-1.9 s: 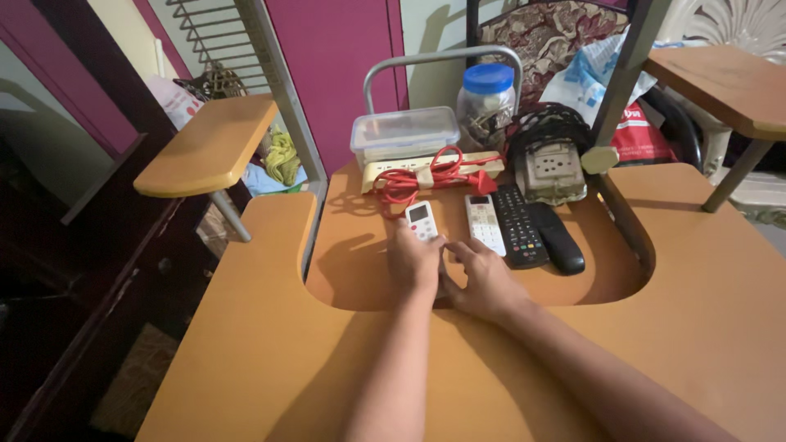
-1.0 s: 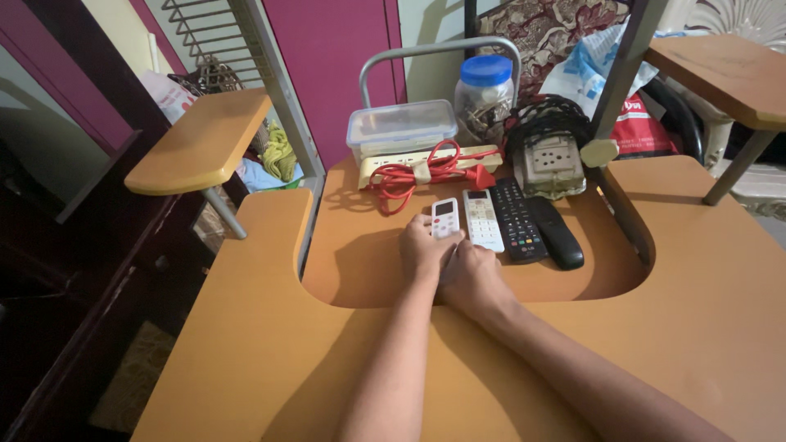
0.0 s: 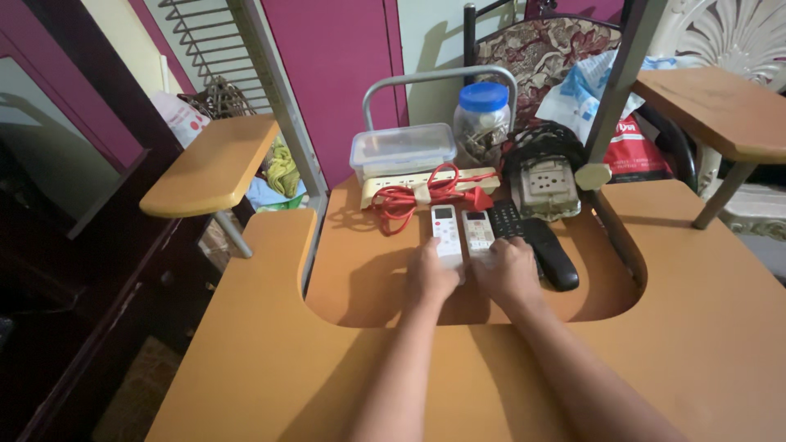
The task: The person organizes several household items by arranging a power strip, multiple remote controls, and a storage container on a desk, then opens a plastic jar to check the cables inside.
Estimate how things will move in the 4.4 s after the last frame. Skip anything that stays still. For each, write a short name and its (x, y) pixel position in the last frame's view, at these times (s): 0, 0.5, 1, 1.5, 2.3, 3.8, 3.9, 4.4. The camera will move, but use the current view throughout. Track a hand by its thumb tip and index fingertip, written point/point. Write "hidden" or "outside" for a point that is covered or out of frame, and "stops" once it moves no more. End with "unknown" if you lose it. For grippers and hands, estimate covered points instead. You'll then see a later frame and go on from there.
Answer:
smooth black remote: (550, 254) (550, 254) (550, 254) (550, 254) (550, 254) (531, 242) (531, 241) (534, 249)
left hand: (459, 267)/(437, 238) (464, 275)/(437, 257) (444, 271)/(433, 241) (460, 277)/(434, 240) (475, 271)/(446, 234) (473, 275)/(482, 252) (472, 275)/(481, 253) (467, 270)/(463, 243)
right hand: (473, 261)/(493, 251) (465, 267)/(486, 238) (466, 265)/(488, 243) (466, 268)/(486, 246) (500, 256)/(530, 244) (525, 257)/(542, 241) (525, 255)/(541, 240) (536, 256)/(555, 245)

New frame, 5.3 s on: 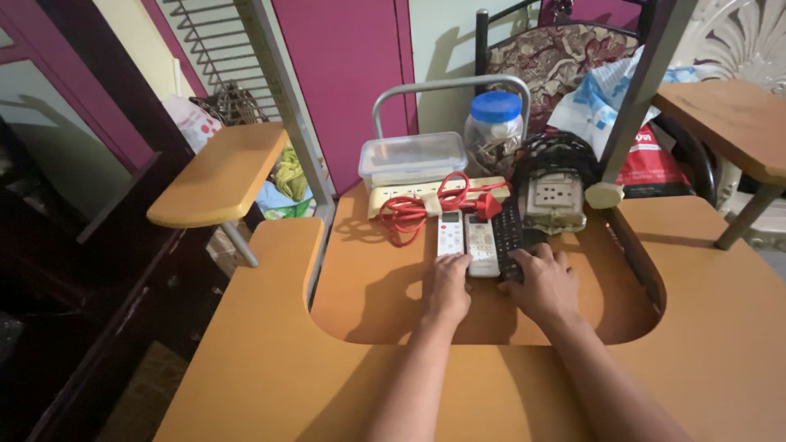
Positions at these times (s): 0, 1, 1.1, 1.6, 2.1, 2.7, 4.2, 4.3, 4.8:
white remote with red buttons: (451, 242) (452, 242) (454, 243) (453, 244) (458, 227) (451, 239) stops
black remote with many buttons: (510, 237) (510, 245) (510, 245) (510, 237) (516, 220) (509, 235) stops
smooth black remote: (536, 246) (538, 258) (538, 258) (535, 246) (544, 237) (543, 263) stops
left hand: (460, 284)/(468, 258) (466, 287)/(470, 258) (469, 288)/(471, 256) (463, 284)/(476, 260) (466, 262)/(463, 242) (445, 204)/(443, 185) (405, 183)/(387, 171) (379, 191)/(374, 193) (372, 156)/(359, 163)
right hand: (503, 290)/(511, 254) (529, 300)/(535, 251) (526, 299)/(534, 247) (499, 291)/(497, 251) (502, 262)/(495, 246) (522, 200)/(565, 178) (538, 191)/(585, 170) (541, 194)/(578, 174) (541, 190)/(559, 174)

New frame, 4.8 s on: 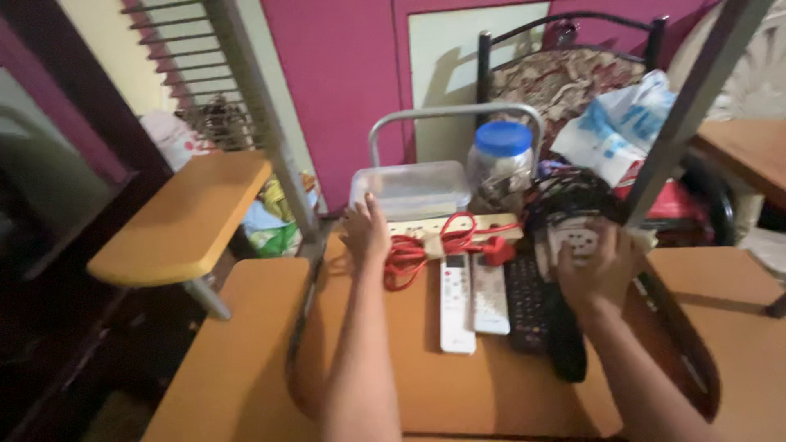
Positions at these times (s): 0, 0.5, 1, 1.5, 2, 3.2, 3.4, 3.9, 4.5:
clear plastic jar: (500, 176) (507, 175) (538, 146) (530, 277) (554, 434) outside outside outside outside
blue jar lid: (504, 138) (511, 136) (543, 106) (614, 293) outside outside outside outside hidden
left hand: (370, 197)/(357, 202) (531, 158)/(487, 118) (568, 127)/(504, 83) (622, 327)/(499, 243) outside/(501, 340) outside outside outside outside
right hand: (568, 245)/(589, 227) (575, 234)/(589, 216) (598, 229)/(618, 212) (550, 337)/(583, 219) outside/(601, 371) outside outside outside outside

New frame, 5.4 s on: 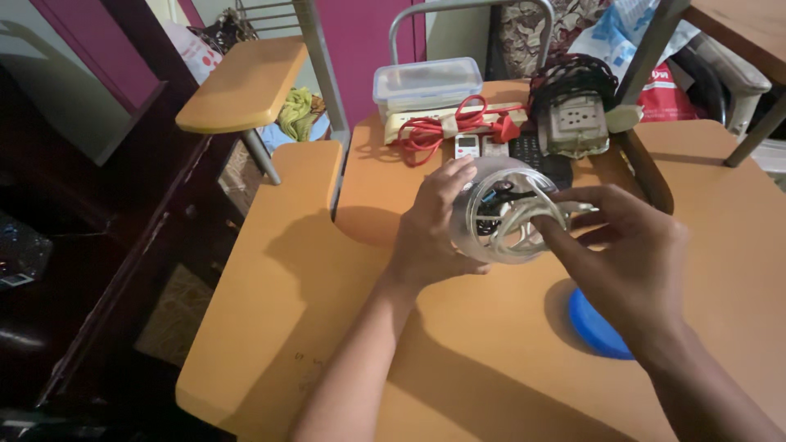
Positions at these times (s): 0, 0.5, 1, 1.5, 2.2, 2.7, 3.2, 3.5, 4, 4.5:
clear plastic jar: (504, 210) (517, 217) (511, 205) (546, 213) (518, 228) (507, 221) (492, 220) (490, 214) stops
coiled white cable: (531, 221) (541, 196) (542, 208) (543, 219) (511, 226) (497, 218) (550, 240) (527, 229) (519, 213) (505, 226)
left hand: (493, 270)/(470, 168) (524, 269)/(482, 175) (509, 234)/(515, 206) (433, 211)/(467, 150) (451, 190)/(470, 181) (437, 178)/(472, 181) (424, 180)/(468, 179) (417, 178)/(462, 181) (413, 178)/(463, 176) (411, 177)/(456, 168)
right hand: (540, 222)/(554, 195) (498, 257)/(484, 206) (521, 272)/(506, 240) (580, 258)/(563, 230) (550, 259)/(536, 238) (562, 276)/(519, 230) (559, 243)/(559, 213) (562, 275)/(568, 214) (476, 294)/(495, 242) (560, 271)/(547, 250)

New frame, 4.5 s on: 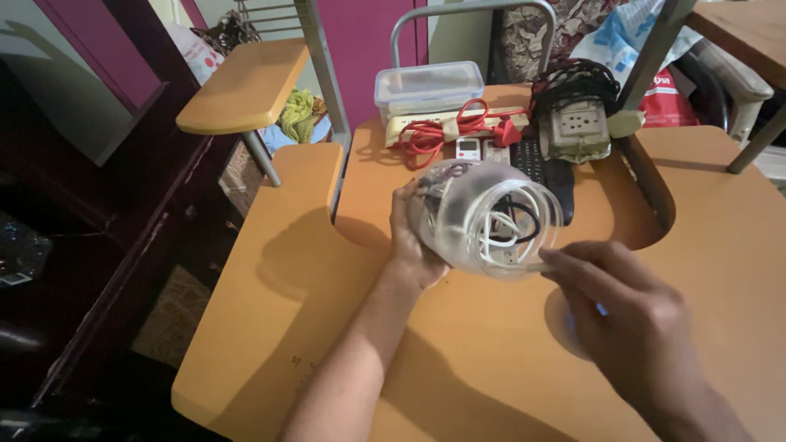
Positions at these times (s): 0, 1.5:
right hand: (558, 275)/(544, 254) (574, 287)/(604, 246)

